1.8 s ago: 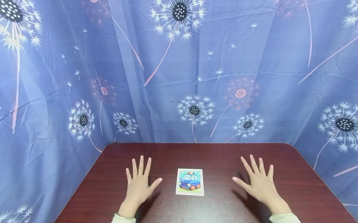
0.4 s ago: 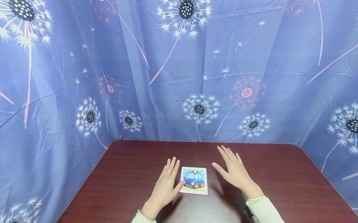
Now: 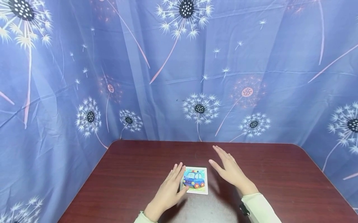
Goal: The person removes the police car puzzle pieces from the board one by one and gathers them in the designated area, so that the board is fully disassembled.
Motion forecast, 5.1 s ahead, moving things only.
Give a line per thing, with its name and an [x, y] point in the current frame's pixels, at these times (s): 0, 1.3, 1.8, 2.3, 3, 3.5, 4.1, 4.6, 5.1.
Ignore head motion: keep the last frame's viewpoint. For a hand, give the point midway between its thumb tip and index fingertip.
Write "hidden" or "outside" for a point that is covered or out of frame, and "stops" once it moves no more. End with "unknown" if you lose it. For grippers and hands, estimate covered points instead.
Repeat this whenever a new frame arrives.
turquoise corner puzzle piece: [188, 172] [188, 172] [188, 172] [187, 172] [187, 172] [188, 172] [192, 166] [212, 163] [222, 166]
left hand: [188, 177] [199, 196] stops
right hand: [214, 154] [192, 165] [190, 170] [189, 172] [189, 174] [189, 173] [195, 164] [213, 161] [223, 164]

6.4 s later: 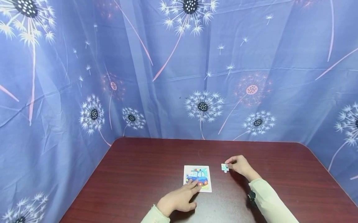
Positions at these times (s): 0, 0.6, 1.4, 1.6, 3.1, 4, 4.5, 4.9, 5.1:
right hand: [228, 165] [221, 160] [196, 169] [196, 171] [199, 168] stops

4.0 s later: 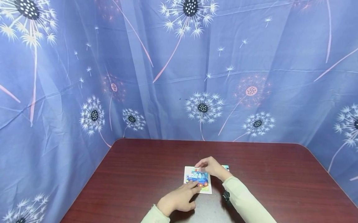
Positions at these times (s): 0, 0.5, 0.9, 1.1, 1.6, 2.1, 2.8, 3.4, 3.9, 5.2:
puzzle piece with police lights: [197, 171] [197, 170] [197, 171] [197, 170] [205, 159] [225, 159] [236, 168] stops
left hand: [200, 196] [206, 192] stops
right hand: [200, 169] [199, 170] [199, 170] [199, 168] [208, 156] [228, 158] [238, 166] [240, 167] [240, 165] [204, 172]

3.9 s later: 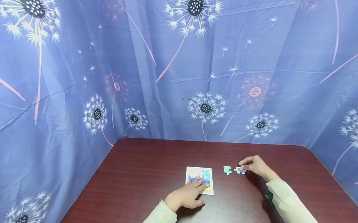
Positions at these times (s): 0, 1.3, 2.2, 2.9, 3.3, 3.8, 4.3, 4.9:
light blue corner puzzle piece: [207, 174] [207, 173] [207, 173] [207, 173] [213, 167] [229, 163] [248, 165] [254, 170]
right hand: [242, 167] [206, 172] [208, 174] [208, 170] [214, 165] [231, 162] [248, 163] [256, 168]

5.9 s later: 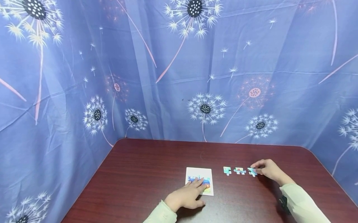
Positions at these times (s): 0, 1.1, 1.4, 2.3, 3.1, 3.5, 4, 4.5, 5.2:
puzzle piece with car hood: [191, 179] [191, 179] [191, 179] [191, 179] [192, 180] [192, 179] [192, 177] [204, 169] [224, 170]
left hand: [208, 194] [209, 195] [209, 199] [207, 203] unknown
right hand: [255, 170] [241, 163] [227, 163] [196, 174] [194, 179] [194, 178] [195, 175] [205, 167] [226, 168]

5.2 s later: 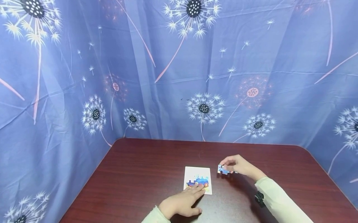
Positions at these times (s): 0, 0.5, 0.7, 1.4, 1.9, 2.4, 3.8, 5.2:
puzzle piece with car hood: [223, 169] [228, 177] [229, 179] stops
blue and white car-body puzzle piece: [198, 180] [198, 180] [198, 180] [198, 180] [198, 180] [198, 180] [199, 179] [216, 170]
right hand: [224, 167] [230, 174] [230, 177] [229, 177] [227, 175] [211, 170] [202, 176] [219, 166]

